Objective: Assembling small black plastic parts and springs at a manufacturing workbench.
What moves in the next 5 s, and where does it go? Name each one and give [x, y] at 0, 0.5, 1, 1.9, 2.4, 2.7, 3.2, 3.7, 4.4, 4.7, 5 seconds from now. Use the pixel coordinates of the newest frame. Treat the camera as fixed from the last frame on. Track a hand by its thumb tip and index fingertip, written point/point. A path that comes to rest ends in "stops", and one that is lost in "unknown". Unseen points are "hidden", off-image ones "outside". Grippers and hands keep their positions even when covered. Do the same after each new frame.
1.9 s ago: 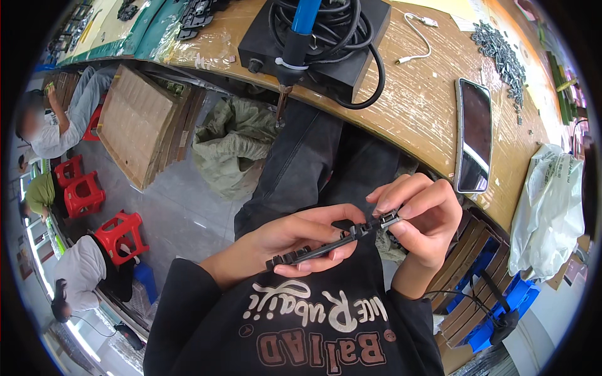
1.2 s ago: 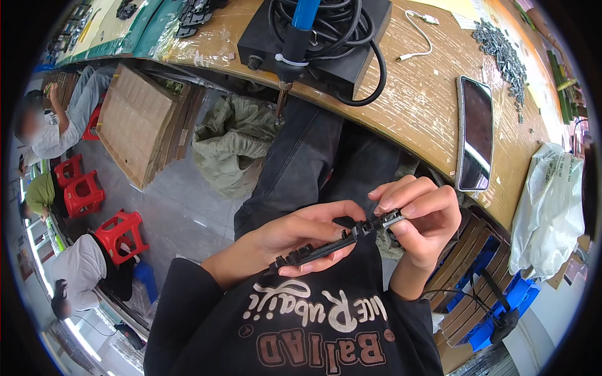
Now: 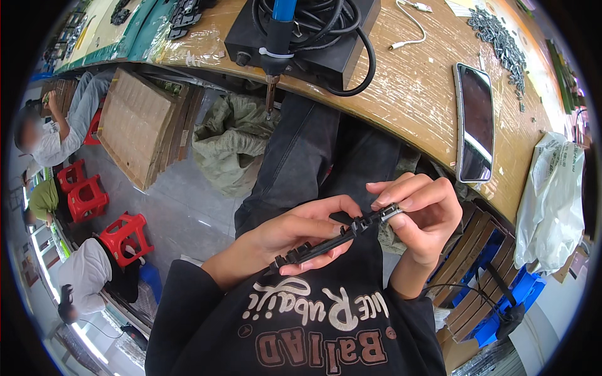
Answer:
black plastic toy car chassis: [331, 241] [330, 243] [328, 249] [320, 250] [285, 259] [285, 203] [279, 170] stops
small metal clip: [389, 211] [386, 212] [385, 223] [374, 224] hidden hidden hidden hidden hidden hidden hidden
left hand: [340, 223]/[357, 219] [338, 224]/[355, 217] [341, 231]/[354, 223] [329, 230]/[346, 220] [307, 261]/[341, 244] [298, 179]/[296, 165] [286, 140]/[276, 131] [284, 144]/[274, 132] [286, 158]/[274, 132] stops
right hand: [387, 218]/[405, 206] [383, 218]/[402, 205] [387, 227]/[404, 218] [378, 229]/[395, 220] [345, 262]/[352, 252] [320, 193]/[324, 164] [299, 209]/[301, 177] stops

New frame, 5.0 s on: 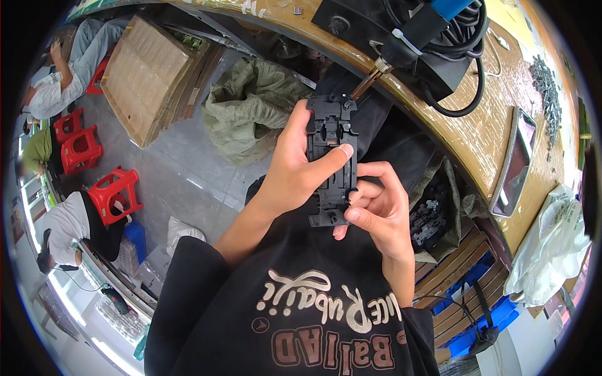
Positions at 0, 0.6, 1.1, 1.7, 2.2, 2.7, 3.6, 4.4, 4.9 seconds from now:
black plastic toy car chassis: [332, 161] [330, 160] [328, 159] [331, 168] [358, 182] hidden hidden hidden hidden
black plastic toy car chassis: hidden hidden hidden hidden hidden hidden outside outside [363, 252]
left hand: [348, 150]/[338, 117] [347, 149]/[336, 115] [346, 148]/[336, 113] [346, 159]/[337, 125] [364, 178]/[357, 146] [218, 45]/[213, 45] outside outside [396, 217]/[429, 236]

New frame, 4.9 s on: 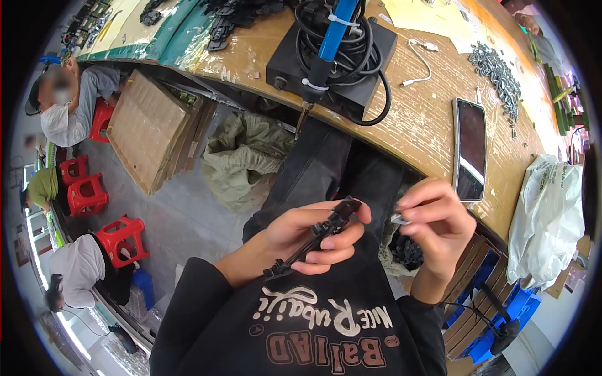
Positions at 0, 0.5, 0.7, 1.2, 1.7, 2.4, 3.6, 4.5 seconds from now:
black plastic toy car chassis: [313, 238] [319, 250] [317, 252] [320, 252] [321, 251] [319, 250] [312, 253] [297, 187]
small metal clip: [400, 220] [364, 228] [358, 228] [359, 232] [360, 229] [360, 227] hidden hidden
left hand: [334, 208]/[368, 220] [349, 216]/[372, 236] [351, 216]/[372, 236] [352, 220]/[371, 240] [352, 218]/[371, 237] [350, 215]/[368, 236] [337, 231]/[358, 237] [308, 167]/[300, 154]
right hand: [400, 224]/[411, 213] [367, 233]/[374, 221] [363, 233]/[370, 222] [362, 237]/[371, 225] [361, 230]/[370, 221] [362, 227]/[372, 219] [360, 233]/[358, 220] [317, 223]/[317, 192]

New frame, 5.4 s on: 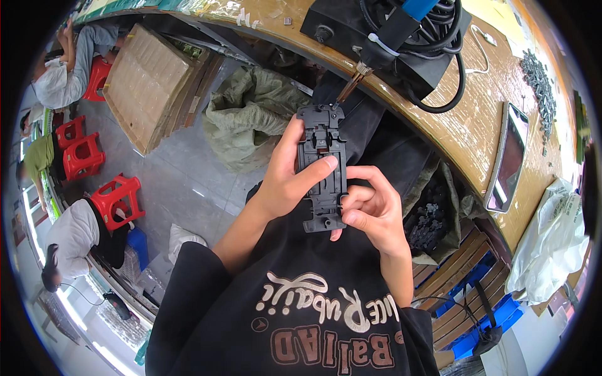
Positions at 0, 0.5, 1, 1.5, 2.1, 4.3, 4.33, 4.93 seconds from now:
left hand: [334, 164]/[328, 122] [330, 158]/[326, 120] [333, 154]/[329, 118] [331, 155]/[327, 118] [328, 153]/[330, 113] [433, 217]/[419, 207] [431, 211]/[417, 198] [402, 186]/[400, 177]

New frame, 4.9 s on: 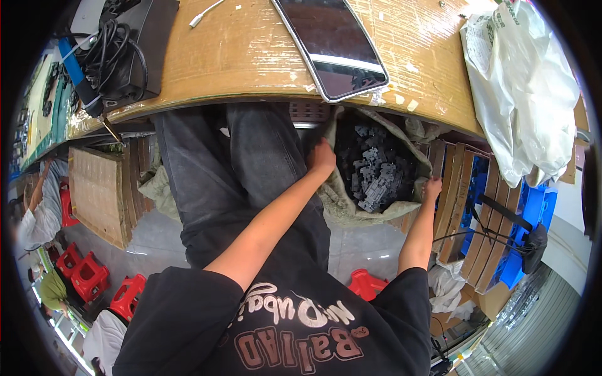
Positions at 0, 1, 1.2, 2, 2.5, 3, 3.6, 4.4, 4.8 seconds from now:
black plastic toy car chassis: hidden hidden hidden hidden [63, 110] [63, 110] [53, 119] [80, 186] [158, 236]
small metal clip: hidden hidden hidden hidden hidden hidden hidden [216, 108] [207, 244]
green woven sack of black parts: [376, 166] [364, 174] [372, 195] [368, 179] [338, 171] stops
left hand: [319, 151]/[314, 143] [337, 154]/[326, 167] [358, 195]/[339, 207] [344, 172]/[336, 176] [209, 199]/[222, 192] [68, 161]/[70, 157] [57, 130]/[48, 127] [77, 213]/[61, 175] [139, 229]/[155, 158]
right hand: [419, 165]/[429, 167] [416, 207]/[413, 207] [428, 219]/[420, 219] [432, 181]/[444, 185] [412, 20]/[420, 14] [411, 5]/[412, 6] [418, 8]/[417, 6] [220, 106]/[233, 81] [211, 248]/[216, 231]

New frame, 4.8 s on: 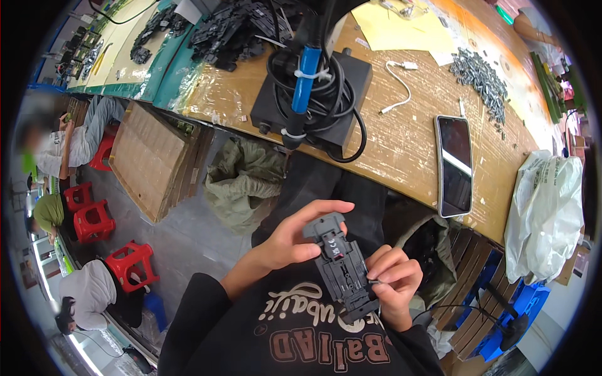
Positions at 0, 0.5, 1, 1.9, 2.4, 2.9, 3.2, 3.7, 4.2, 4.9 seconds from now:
black plastic toy car chassis: [340, 266] [345, 275] [343, 258] [337, 255] [292, 255] [298, 218] [296, 220] [293, 221] [292, 216] [292, 215]
small metal clip: [373, 281] [378, 257] [363, 253] [357, 245] hidden hidden hidden hidden hidden hidden
left hand: [320, 255]/[346, 208] [358, 265]/[369, 248] [354, 263]/[352, 256] [346, 257]/[345, 248] [309, 251]/[333, 248] [297, 201]/[296, 189] [298, 202]/[294, 191] stops
right hand: [373, 284]/[386, 276] [379, 263]/[389, 256] [364, 258]/[374, 250] [359, 252]/[362, 242] [334, 238]/[334, 234] [320, 243]/[315, 219] [317, 248]/[314, 222] [313, 254]/[311, 223] [311, 249]/[309, 220] [310, 249]/[308, 219]

